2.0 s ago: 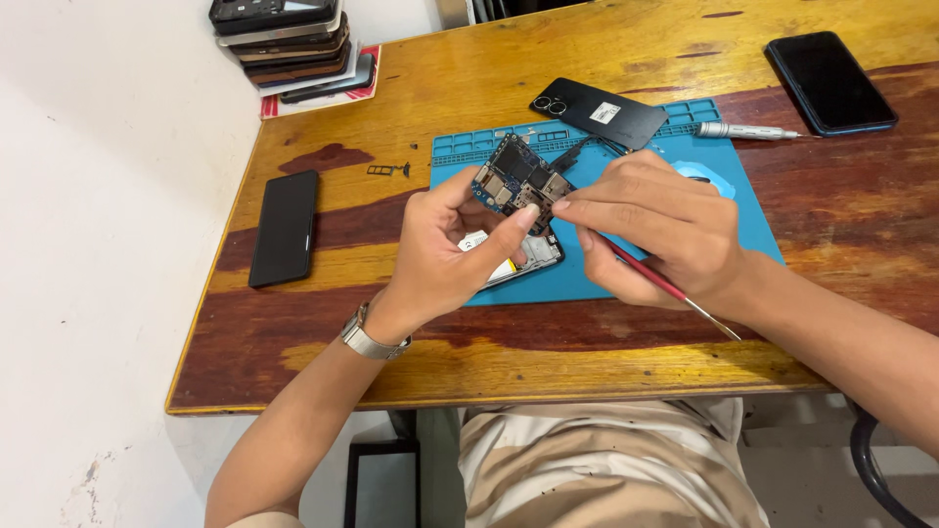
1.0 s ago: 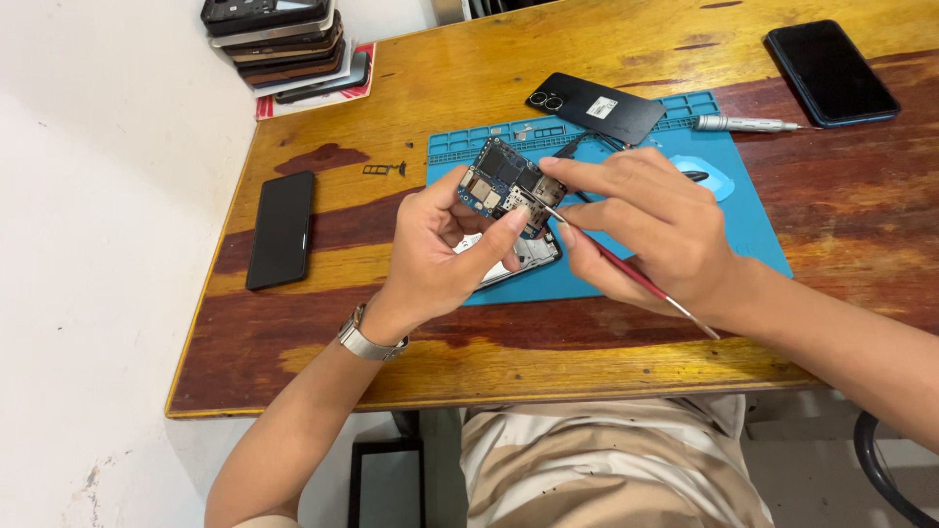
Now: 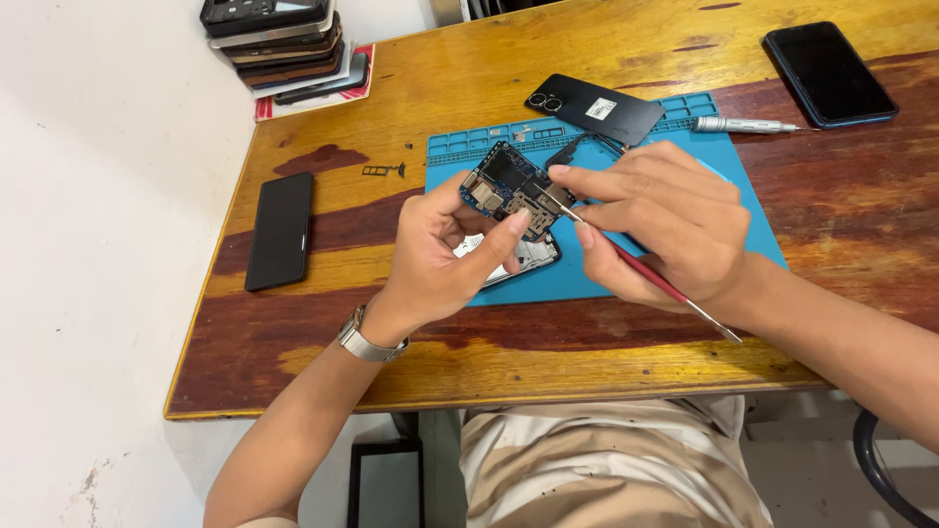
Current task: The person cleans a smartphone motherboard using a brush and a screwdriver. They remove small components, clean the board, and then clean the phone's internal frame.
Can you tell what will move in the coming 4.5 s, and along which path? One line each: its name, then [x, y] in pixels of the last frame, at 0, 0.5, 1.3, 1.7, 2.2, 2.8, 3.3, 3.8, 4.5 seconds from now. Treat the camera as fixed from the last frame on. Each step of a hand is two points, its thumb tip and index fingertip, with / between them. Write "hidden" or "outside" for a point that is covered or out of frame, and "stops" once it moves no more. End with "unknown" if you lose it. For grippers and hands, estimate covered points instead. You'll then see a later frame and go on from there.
smartphone motherboard: [515, 191] [515, 190] [509, 181] [514, 184] [514, 183] [512, 180] [495, 168] [516, 190] [507, 181]
red-handled metal pry tool: [638, 265] [645, 271] [656, 259] [653, 258] [649, 257] [644, 263] [719, 200] [663, 129] [634, 132]
left hand: [521, 223]/[525, 199] [520, 222]/[525, 200] [517, 217]/[521, 191] [523, 218]/[523, 197] [522, 218]/[522, 199] [516, 214]/[523, 186] [502, 195]/[508, 169] [514, 210]/[518, 211] [502, 197]/[484, 213]
right hand: [580, 214]/[588, 211] [588, 218]/[592, 217] [603, 211]/[623, 216] [604, 210]/[621, 217] [597, 210]/[618, 215] [588, 215]/[610, 218] [676, 141]/[707, 167] [668, 161]/[697, 155] [609, 202]/[619, 190]

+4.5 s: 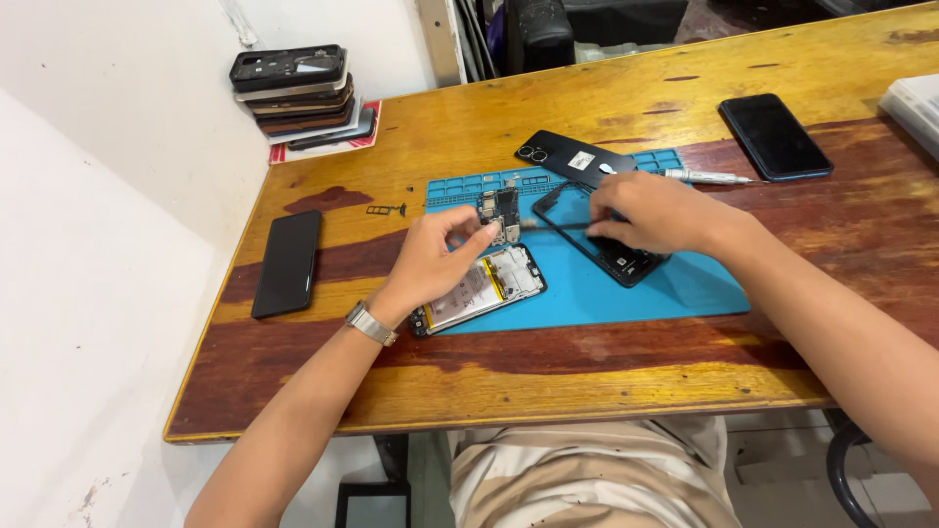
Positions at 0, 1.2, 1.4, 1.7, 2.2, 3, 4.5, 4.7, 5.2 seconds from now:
black cleaning brush: [590, 226] [572, 222] [572, 216] [573, 224] [574, 232] [575, 228] [581, 235] [576, 223] [572, 225]
left hand: [495, 230]/[479, 244] [495, 243]/[481, 246] [494, 241]/[481, 247] [497, 240]/[483, 248] [498, 239]/[480, 247] [498, 243]/[485, 248] [497, 244]/[481, 251] [494, 245]/[480, 251] [497, 251]/[481, 252]
right hand: [591, 235]/[600, 225] [565, 231]/[578, 228] [568, 227]/[585, 223] [568, 234]/[586, 229] [565, 242]/[582, 232] [564, 243]/[590, 232] [564, 250]/[602, 241] [564, 235]/[606, 238] [561, 243]/[597, 235]

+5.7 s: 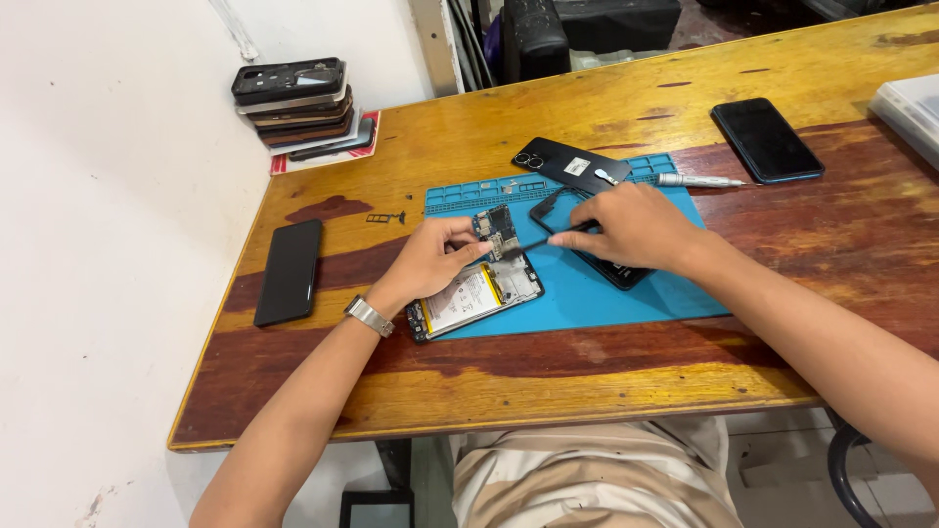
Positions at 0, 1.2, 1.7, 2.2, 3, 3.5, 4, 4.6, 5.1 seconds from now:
smartphone motherboard: [497, 232] [495, 232] [496, 231] [494, 225] [492, 253] [498, 253] [502, 246] [518, 239] [515, 241]
black cleaning brush: [568, 233] [556, 225] [556, 227] [562, 213] [553, 211] [556, 228] [572, 195] [562, 208] [561, 213]
left hand: [489, 248]/[479, 256] [489, 260]/[491, 251] [490, 261]/[488, 254] [486, 240]/[487, 234] [490, 254]/[493, 237] [491, 251]/[489, 225] [492, 244]/[491, 223] [508, 249]/[513, 241] [506, 248]/[502, 257]
right hand: [554, 246]/[582, 235] [543, 241]/[567, 224] [540, 242]/[562, 225] [547, 226]/[575, 210] [550, 218]/[560, 216] [549, 240]/[552, 228] [569, 206]/[576, 197] [546, 231]/[535, 234] [544, 233]/[539, 248]

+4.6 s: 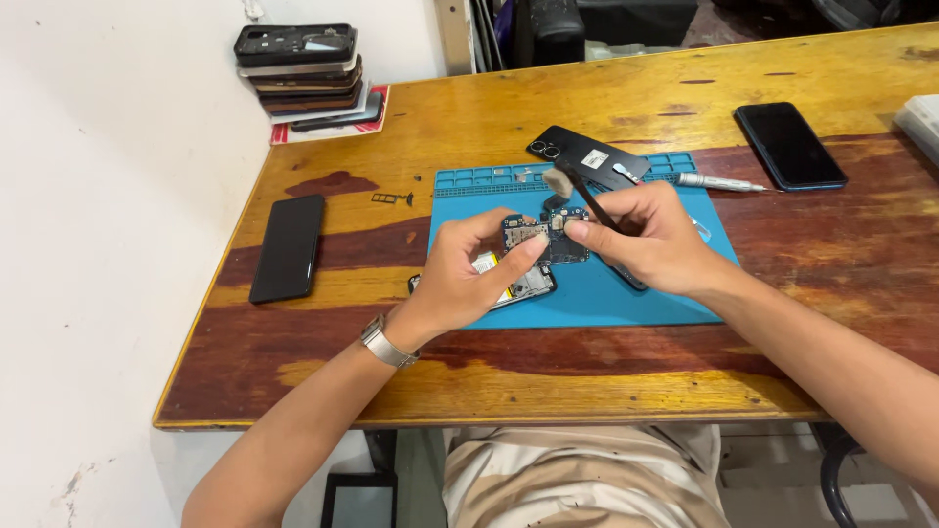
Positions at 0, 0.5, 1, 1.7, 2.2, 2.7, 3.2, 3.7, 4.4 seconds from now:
smartphone motherboard: [546, 236] [543, 238] [525, 221] [514, 215] [509, 220] [502, 223] [504, 222] [507, 222] [514, 226]
black cleaning brush: [594, 207] [593, 211] [578, 197] [592, 198] [591, 210] [578, 219] [581, 216] [584, 211] [609, 193]
left hand: [538, 248]/[542, 239] [537, 246]/[529, 255] [522, 226]/[528, 218] [511, 217]/[512, 223] [509, 224]/[506, 234] [500, 223]/[504, 231] [501, 221]/[507, 227] [502, 224]/[508, 222] [510, 226]/[511, 236]
right hand: [575, 230]/[562, 231] [573, 232]/[566, 247] [584, 207]/[580, 231] [580, 206]/[596, 212] [578, 216]/[601, 222] [570, 225]/[591, 228] [571, 226]/[595, 230] [575, 220]/[599, 214] [595, 202]/[616, 199]

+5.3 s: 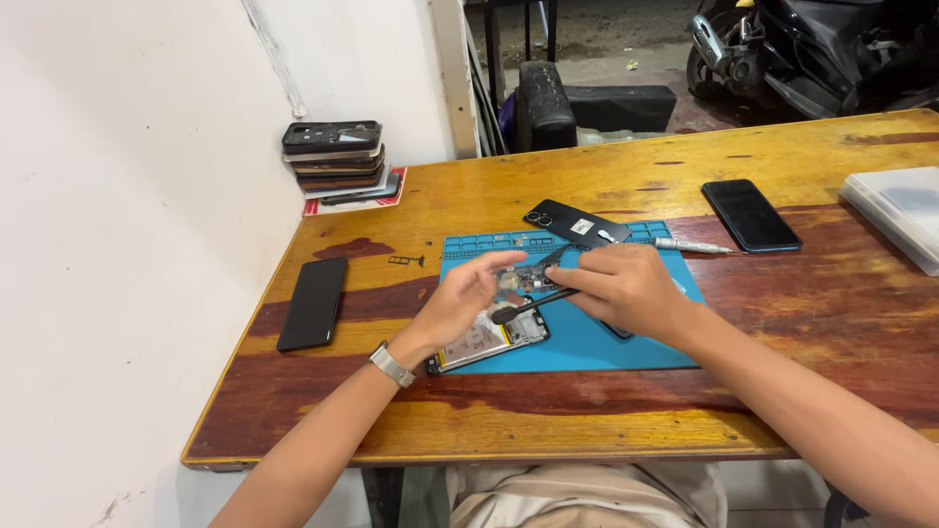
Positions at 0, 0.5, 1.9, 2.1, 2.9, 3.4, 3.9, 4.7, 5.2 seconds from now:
smartphone motherboard: [525, 279] [525, 265] [492, 266] [490, 266] [492, 271] [495, 270] [497, 271] [494, 267] [491, 265]
black cleaning brush: [555, 296] [565, 271] [562, 252] [563, 251] [562, 259] [560, 261] [564, 253] [563, 254] [568, 241]
left hand: [499, 273]/[522, 258] [508, 281]/[506, 271] [491, 257]/[504, 255] [493, 257]/[501, 259] [492, 265]/[498, 270] [498, 264]/[501, 272] [502, 263]/[473, 288] [496, 259]/[474, 285] [497, 254]/[463, 282]
right hand: [571, 298]/[555, 276] [564, 274]/[556, 241] [561, 261]/[567, 256] [562, 258]/[572, 250] [558, 269]/[573, 259] [558, 272]/[569, 262] [562, 265]/[573, 256] [563, 264]/[574, 250] [565, 252]/[581, 243]

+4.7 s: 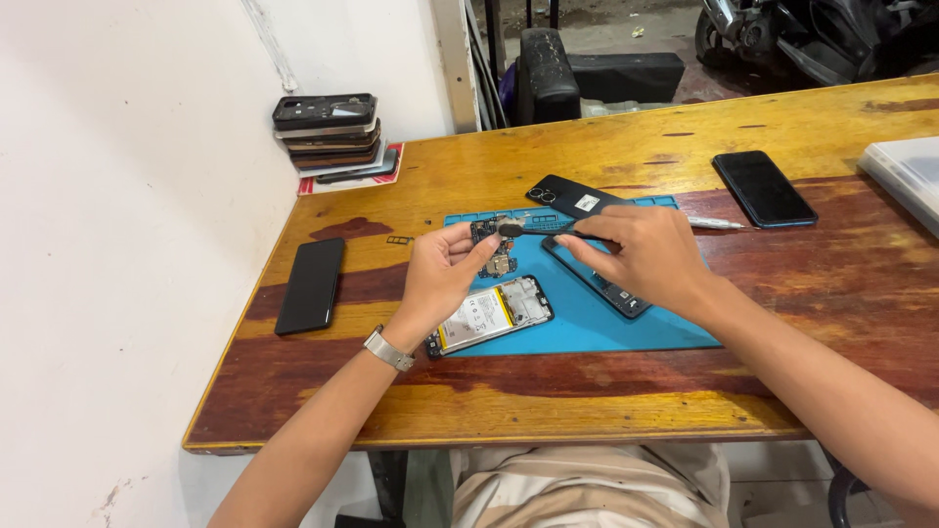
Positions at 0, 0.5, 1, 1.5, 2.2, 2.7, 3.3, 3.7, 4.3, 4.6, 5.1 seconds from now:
left hand: [496, 240]/[473, 267] [497, 234]/[462, 264] [499, 245]/[487, 238] [504, 251]/[493, 240] [497, 245]/[496, 231] [496, 244]/[495, 229] [495, 245]/[494, 231] [495, 245]/[495, 232] [497, 247]/[496, 232] [496, 247]/[495, 234] [474, 224]/[469, 214]

